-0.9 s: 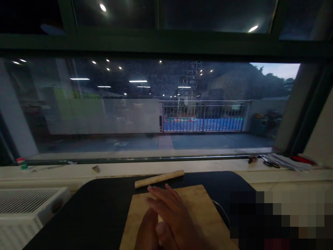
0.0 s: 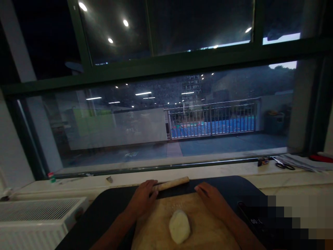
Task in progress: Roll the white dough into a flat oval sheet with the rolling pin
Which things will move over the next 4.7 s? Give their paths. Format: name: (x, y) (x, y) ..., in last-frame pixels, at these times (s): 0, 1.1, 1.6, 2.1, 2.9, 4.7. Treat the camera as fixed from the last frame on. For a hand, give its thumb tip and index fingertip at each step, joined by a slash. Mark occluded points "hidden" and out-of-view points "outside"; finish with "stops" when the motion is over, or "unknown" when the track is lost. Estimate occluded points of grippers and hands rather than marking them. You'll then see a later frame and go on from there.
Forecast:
wooden rolling pin: (168, 185) (167, 215) (168, 214) (167, 204) (170, 210) (170, 218)
white dough: (180, 226) (180, 226) (175, 223) (175, 219) (175, 215) (174, 214)
left hand: (157, 191)/(158, 183) (158, 215)/(159, 220) (157, 205)/(163, 196) (155, 196)/(162, 196) (158, 200)/(165, 199) (162, 203)/(167, 197)
right hand: (197, 186)/(196, 192) (183, 198)/(188, 214) (186, 199)/(186, 208) (178, 182)/(186, 195) (184, 192)/(189, 203) unknown

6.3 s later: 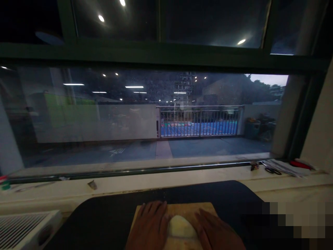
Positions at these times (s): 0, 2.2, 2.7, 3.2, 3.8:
wooden rolling pin: (181, 244) hidden hidden outside (179, 237)
white dough: (181, 233) (184, 240) (184, 245) outside (180, 240)
right hand: (201, 228)/(193, 217) outside/(199, 231) unknown

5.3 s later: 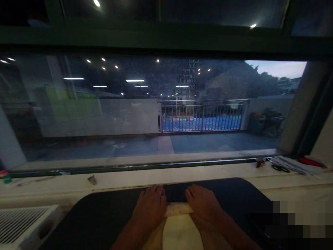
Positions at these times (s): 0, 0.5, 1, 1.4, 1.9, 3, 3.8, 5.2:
wooden rolling pin: (176, 209) (180, 231) (181, 239) (178, 218) (175, 209) (176, 223) (173, 205) (179, 215)
white dough: (181, 233) (182, 237) (183, 235) (181, 230) (181, 231) (178, 230) (180, 226) (181, 222)
left hand: (162, 196)/(165, 193) (167, 232)/(169, 210) (166, 249)/(170, 224) (166, 210)/(169, 206) (163, 197)/(165, 195) (165, 214)/(167, 198) (160, 203)/(164, 195) (163, 210)/(165, 197)
right hand: (188, 189)/(189, 197) (196, 223)/(189, 207) (200, 234)/(192, 218) (188, 196)/(187, 201) (186, 188)/(187, 197) (189, 207)/(188, 210) (182, 184)/(185, 193) (193, 196)/(189, 193)

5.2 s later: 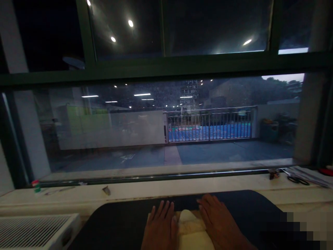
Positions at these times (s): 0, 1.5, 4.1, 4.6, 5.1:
wooden rolling pin: (189, 227) (192, 234) (198, 243) (191, 219) (197, 242)
white dough: (191, 234) (195, 244) (200, 243) (194, 237) (198, 242)
wooden cutting board: (187, 236) (187, 236) (194, 243) (191, 239) (193, 245)
left hand: (173, 221)/(175, 208) (182, 235)/(179, 216) outside/(190, 226) (176, 212)/(179, 203) (187, 245)/(182, 221)
right hand: (201, 207)/(198, 205) (202, 219)/(194, 213) (208, 230)/(201, 218) (190, 192)/(189, 191) (212, 228)/(203, 213)

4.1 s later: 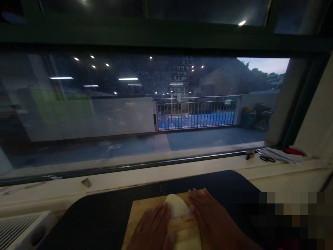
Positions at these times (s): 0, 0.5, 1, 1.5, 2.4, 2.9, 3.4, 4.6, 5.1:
wooden rolling pin: (180, 224) (175, 202) (180, 222) (180, 226) (187, 229) (188, 237) (189, 246) hidden (182, 249)
white dough: (182, 223) (177, 217) (181, 222) (180, 221) (186, 235) (187, 238) (188, 234) hidden (182, 240)
wooden cutting board: (176, 225) (175, 219) (176, 224) (174, 223) (183, 235) (183, 236) (183, 235) hidden (180, 240)
left hand: (169, 234)/(173, 210) (160, 198)/(164, 189) (169, 227)/(166, 205) (171, 235)/(171, 211) (175, 204)/(174, 189) (163, 248)/(170, 229) (179, 225)/(179, 206) unknown
right hand: (191, 210)/(184, 200) (175, 177)/(175, 176) (194, 208)/(186, 195) (195, 218)/(188, 202) (206, 226)/(197, 212) unknown

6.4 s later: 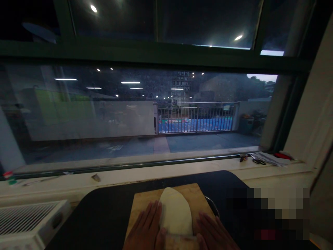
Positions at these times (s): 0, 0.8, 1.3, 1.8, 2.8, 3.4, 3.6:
wooden rolling pin: (180, 243) (175, 208) (178, 227) (177, 224) (172, 198) (177, 217) (177, 216)
white dough: (176, 218) (175, 213) (176, 220) (176, 218) (172, 206) (174, 208) (175, 208)
wooden cutting board: (171, 220) (171, 213) stops
left hand: (163, 228)/(162, 207) (163, 183)/(164, 187) (162, 216)/(162, 200) (165, 215)/(163, 199) (159, 180)/(160, 183) (165, 221)/(163, 203) (167, 217)/(163, 200)

